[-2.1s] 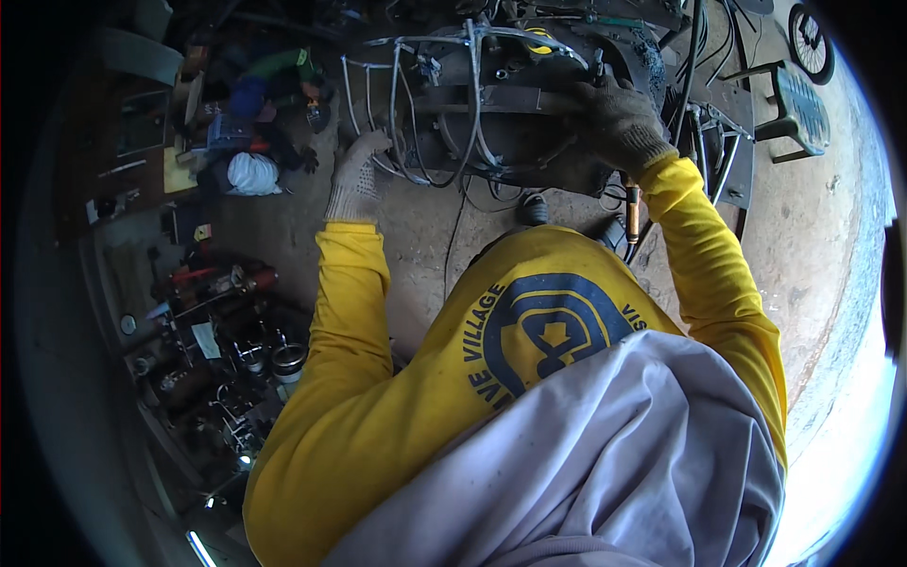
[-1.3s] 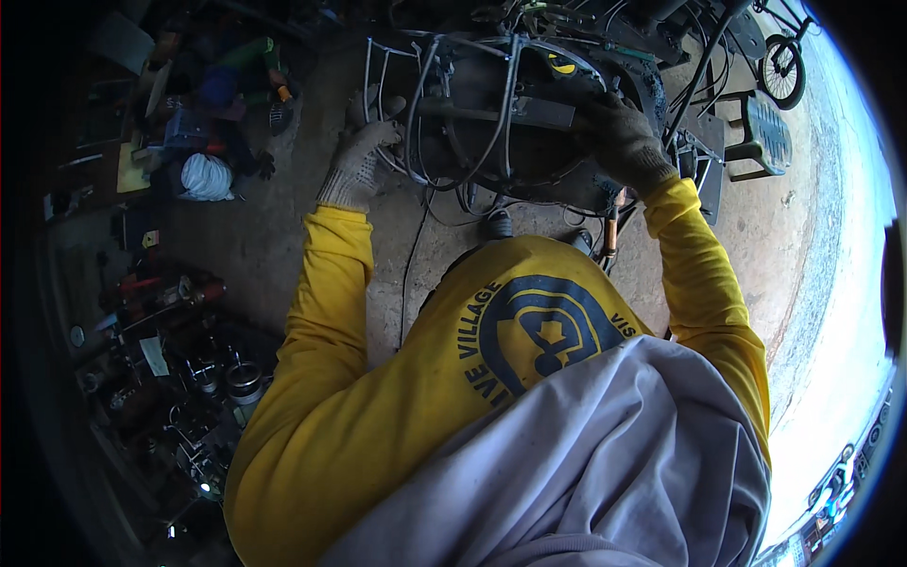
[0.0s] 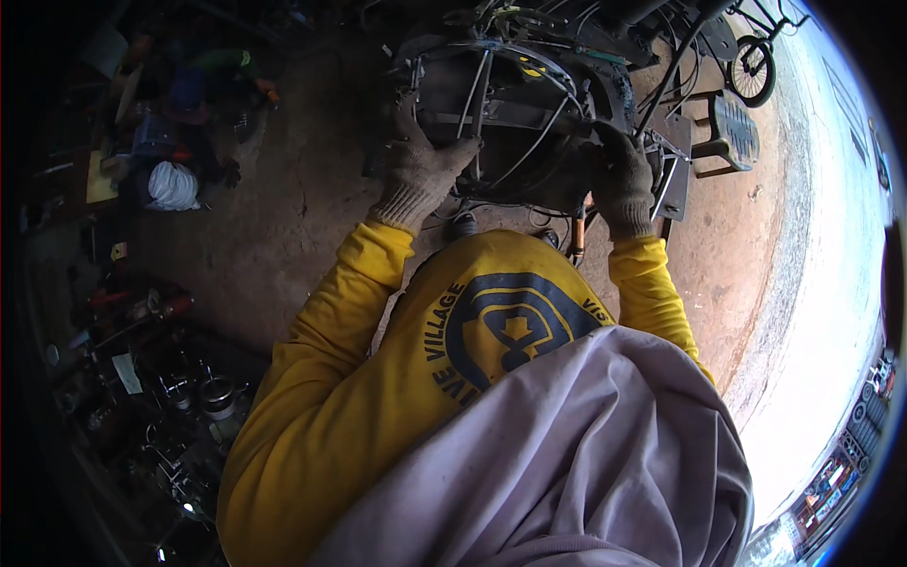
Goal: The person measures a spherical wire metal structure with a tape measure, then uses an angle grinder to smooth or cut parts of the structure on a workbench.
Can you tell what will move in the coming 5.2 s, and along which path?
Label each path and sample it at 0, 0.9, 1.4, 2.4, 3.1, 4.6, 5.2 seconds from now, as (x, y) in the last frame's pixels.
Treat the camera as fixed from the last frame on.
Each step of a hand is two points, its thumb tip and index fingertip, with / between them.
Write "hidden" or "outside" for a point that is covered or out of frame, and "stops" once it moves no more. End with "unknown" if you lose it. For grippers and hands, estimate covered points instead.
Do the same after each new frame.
spherical wire metal frame: (485, 113) (490, 111) (496, 116) (487, 111) (488, 114) (508, 115) (502, 107)
short gray metal pipe: (517, 116) (515, 115) (517, 120) (498, 116) (486, 113) (508, 118) (492, 117)
left hand: (473, 143)/(418, 95) (487, 149)/(418, 83) (487, 162)/(420, 98) (461, 159)/(453, 134) (414, 124)/(409, 90) (422, 117)/(443, 93) (434, 123)/(422, 75)
right hand: (585, 144)/(598, 121) (559, 144)/(554, 154) (571, 144)/(565, 149) (483, 169)/(562, 117) (488, 175)/(551, 134) (499, 174)/(571, 145) (486, 161)/(553, 125)

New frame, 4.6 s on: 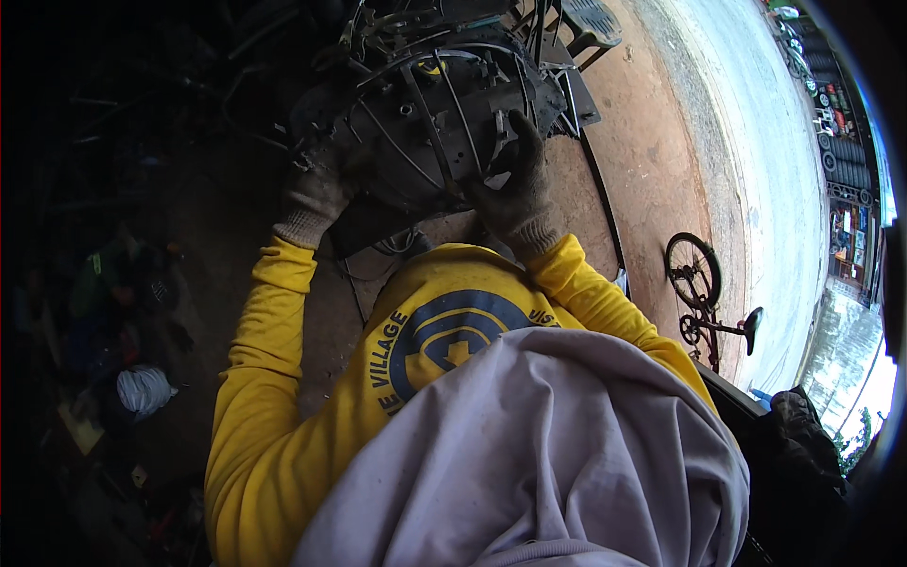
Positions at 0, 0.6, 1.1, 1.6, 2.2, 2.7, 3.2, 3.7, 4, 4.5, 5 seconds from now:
spherical wire metal frame: (432, 122) (423, 118) (421, 114) (424, 116) (428, 120) (428, 118) (425, 119) (422, 121) (414, 130) (419, 146) (420, 139)
short gray metal pipe: (434, 125) (420, 131) (414, 119) (417, 123) (425, 124) (423, 121) (422, 125) (437, 117) (435, 122) (441, 125) (432, 126)
left hand: (344, 171)/(351, 137) (362, 170)/(325, 131) (357, 164)/(329, 140) (359, 164)/(327, 142) (345, 167)/(345, 153) (343, 175)/(341, 149) (343, 167)/(343, 151) (336, 167)/(332, 160) (321, 173)/(320, 163) (319, 196)/(303, 191) (326, 186)/(310, 191)
right hand: (466, 179)/(512, 118) (444, 175)/(484, 109) (446, 172)/(470, 99) (453, 181)/(494, 103) (461, 184)/(502, 110) (459, 185)/(503, 107) (452, 187)/(501, 110) (528, 74)/(519, 80) (509, 85)/(500, 95) (515, 102)/(503, 107) (513, 89)/(502, 91)

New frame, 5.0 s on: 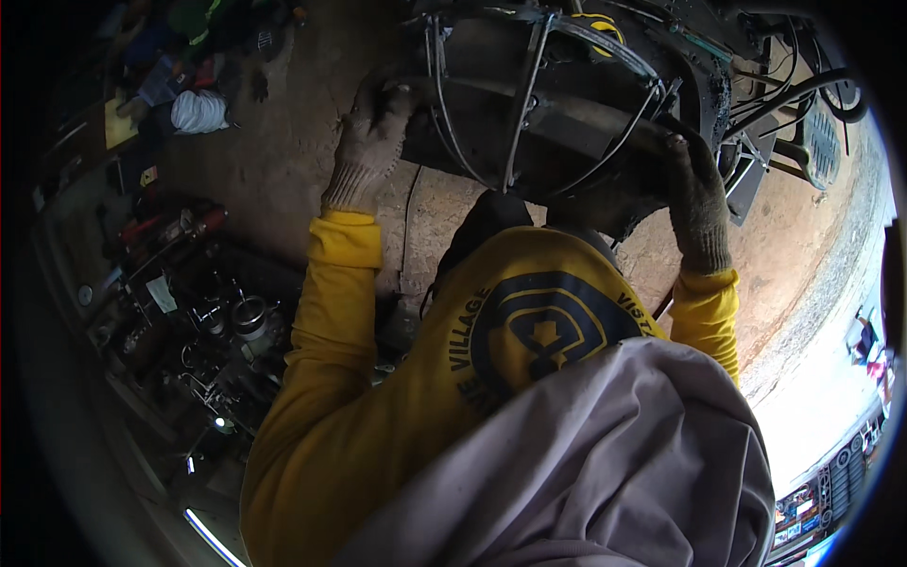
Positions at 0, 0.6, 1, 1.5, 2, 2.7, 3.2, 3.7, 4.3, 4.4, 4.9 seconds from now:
spherical wire metal frame: (531, 102) (562, 99) (557, 97) (557, 102) (561, 102) (552, 100) (550, 106) (550, 93) (545, 90) (547, 89) (539, 90)
short gray metal pipe: (543, 105) (519, 104) (519, 104) (519, 104) (519, 104) (519, 104) (519, 104) (519, 104) (536, 101) (536, 101) (528, 107)
left hand: (404, 85)/(396, 73) (446, 58)/(455, 51) (456, 63)/(466, 59) (463, 69)/(471, 71) (460, 67)/(467, 68) (458, 67)/(466, 65) (462, 77)/(469, 79) (458, 73)/(464, 76) (454, 64)/(457, 71) (454, 66)/(457, 72) (454, 79)/(457, 75)
right hand: (672, 136)/(664, 124) (644, 190)/(665, 178) (624, 176)/(641, 160) (616, 169)/(639, 165) (597, 204)/(621, 190) (561, 187)/(579, 178) (555, 185)/(567, 175) (575, 185)/(568, 189) (650, 113)/(641, 116) (646, 116)/(639, 118) (636, 111)/(630, 114)

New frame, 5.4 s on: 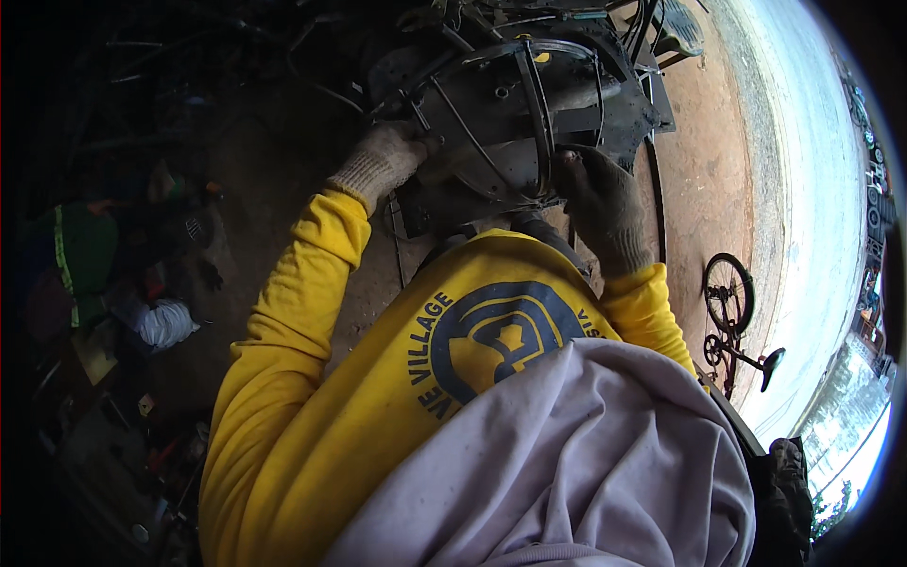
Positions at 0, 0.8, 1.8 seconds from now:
right hand: (565, 156)/(566, 152) (532, 177)/(537, 175) (555, 143)/(542, 162)

